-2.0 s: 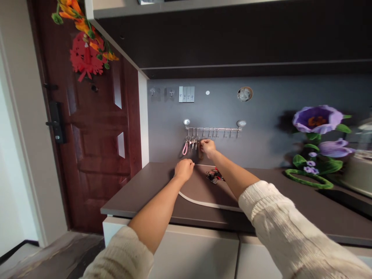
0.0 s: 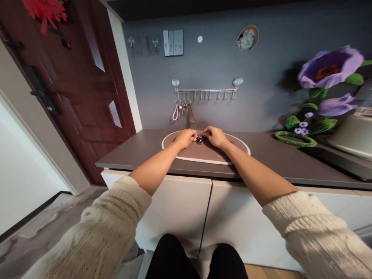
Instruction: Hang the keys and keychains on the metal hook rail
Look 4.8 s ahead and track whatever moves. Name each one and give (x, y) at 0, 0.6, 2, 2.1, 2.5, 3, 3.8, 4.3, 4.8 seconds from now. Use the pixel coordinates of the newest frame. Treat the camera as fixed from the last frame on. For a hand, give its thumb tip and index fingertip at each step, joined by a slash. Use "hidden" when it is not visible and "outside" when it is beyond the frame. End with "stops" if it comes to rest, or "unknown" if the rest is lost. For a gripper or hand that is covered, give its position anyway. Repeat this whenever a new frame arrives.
small black-headed key: (199, 139) (198, 137) (200, 130) (200, 128) (199, 114) (196, 101) (195, 105) stops
left hand: (195, 139)/(197, 139) (193, 132)/(195, 133) (197, 126)/(198, 127) (196, 126)/(197, 127) (192, 130)/(194, 132) (187, 134)/(190, 135) (187, 135)/(191, 136) (189, 136)/(192, 138) (194, 137)/(196, 137)
right hand: (205, 134)/(202, 133) (204, 134)/(202, 133) (202, 126)/(203, 128) (203, 124)/(204, 126) (202, 111)/(203, 114) (200, 98)/(200, 99) (199, 103)/(197, 103) (202, 108)/(201, 107) (207, 122)/(205, 122)

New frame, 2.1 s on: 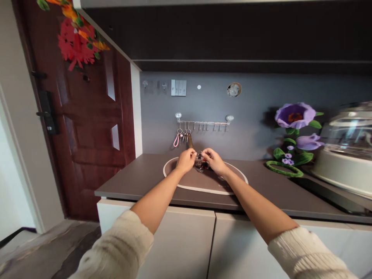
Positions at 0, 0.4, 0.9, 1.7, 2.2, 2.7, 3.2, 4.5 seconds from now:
small black-headed key: (199, 157) (198, 144) (195, 132) (194, 135) stops
left hand: (195, 154)/(196, 155) (191, 157)/(193, 159) (187, 161)/(189, 162) (187, 162)/(189, 163) (188, 163)/(190, 165) (193, 164)/(195, 164) (198, 171)/(200, 171) (197, 159)/(197, 160)
right hand: (202, 153)/(202, 155) (201, 141)/(201, 143) (198, 129)/(198, 130) (197, 132)/(196, 133) (199, 137)/(199, 136) (204, 150)/(202, 151) (206, 163)/(202, 164) (201, 160)/(198, 161)

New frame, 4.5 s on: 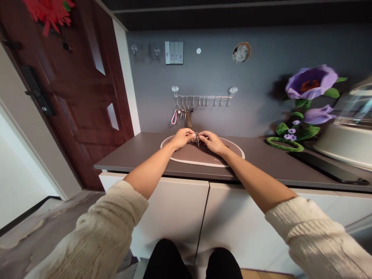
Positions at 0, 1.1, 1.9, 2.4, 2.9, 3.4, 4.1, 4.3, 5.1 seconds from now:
silver keys on ring: (198, 139) (202, 132) (199, 110) (198, 112) stops
left hand: (196, 135)/(195, 136) (195, 135)/(195, 138) (194, 140)/(196, 143) (194, 140)/(196, 144) (194, 141)/(195, 143) (194, 140)/(195, 143) (195, 139)/(198, 140) (197, 139)/(199, 140) (199, 140)/(199, 143)
right hand: (199, 136)/(197, 137) (203, 129)/(204, 130) (201, 106)/(201, 105) (201, 106)/(200, 107) (201, 110)/(201, 110) (200, 114)/(201, 112) (207, 127)/(206, 125) (212, 133)/(210, 131) (213, 136)/(209, 133)

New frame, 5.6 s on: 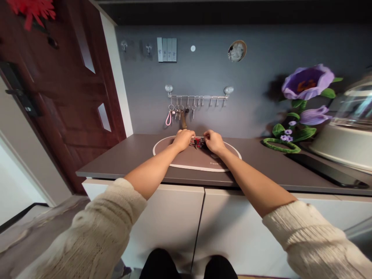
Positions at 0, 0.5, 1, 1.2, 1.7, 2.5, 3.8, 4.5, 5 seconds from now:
black-headed keys on ring: (195, 143) (196, 141) (197, 139) (198, 139) (200, 136) (203, 110) (200, 114) stops
left hand: (192, 136)/(194, 140) (193, 133)/(196, 135) (195, 131)/(197, 133) (196, 131)/(198, 132) (195, 131)/(199, 132) (196, 134)/(196, 137) stops
right hand: (206, 138)/(203, 135) (201, 136)/(198, 137) (200, 134)/(199, 135) (201, 133)/(200, 135) (203, 131)/(202, 134) (205, 106)/(203, 109) (202, 111)/(201, 112) (203, 130)/(203, 131) (203, 139)/(201, 138)

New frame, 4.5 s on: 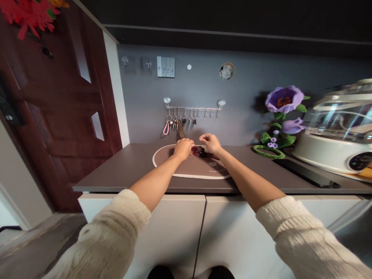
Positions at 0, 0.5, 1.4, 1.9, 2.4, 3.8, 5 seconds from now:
keys with red clip: (195, 150) (195, 150) (196, 150) (197, 149) (198, 147) (198, 141) (196, 139)
left hand: (193, 145)/(193, 147) (192, 146)/(192, 147) (192, 146)/(192, 148) (194, 147)/(193, 149) (196, 148)/(196, 148) (198, 137)/(197, 137) (195, 134)/(195, 133)
right hand: (200, 139)/(199, 140) (200, 148)/(197, 147) (201, 149)/(199, 149) (201, 145)/(200, 146) (201, 141)/(200, 143) (201, 135)/(203, 136) (196, 138)/(196, 140)

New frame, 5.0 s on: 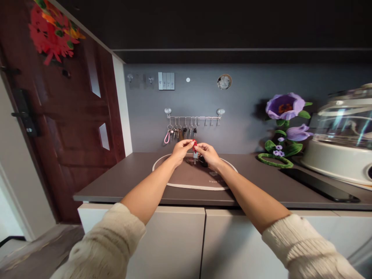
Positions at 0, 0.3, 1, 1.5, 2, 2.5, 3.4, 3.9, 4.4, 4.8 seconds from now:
keys with red clip: (195, 148) (198, 145) (204, 129) (200, 128) (200, 132) (199, 133) stops
left hand: (194, 143)/(195, 141) (193, 143)/(194, 142) (194, 150)/(195, 154) (194, 150)/(195, 154) (194, 150)/(194, 154) (193, 151)/(193, 154) (193, 154)/(194, 156) (194, 157)/(195, 159) (195, 158)/(196, 159) (198, 158)/(199, 158)
right hand: (195, 147)/(195, 148) (197, 144)/(198, 146) (202, 127)/(204, 129) (198, 125)/(200, 126) (200, 130)/(200, 131) (199, 134)/(199, 134) (202, 143)/(201, 142) (207, 164)/(206, 160) (209, 161)/(205, 155) (206, 151)/(207, 146)

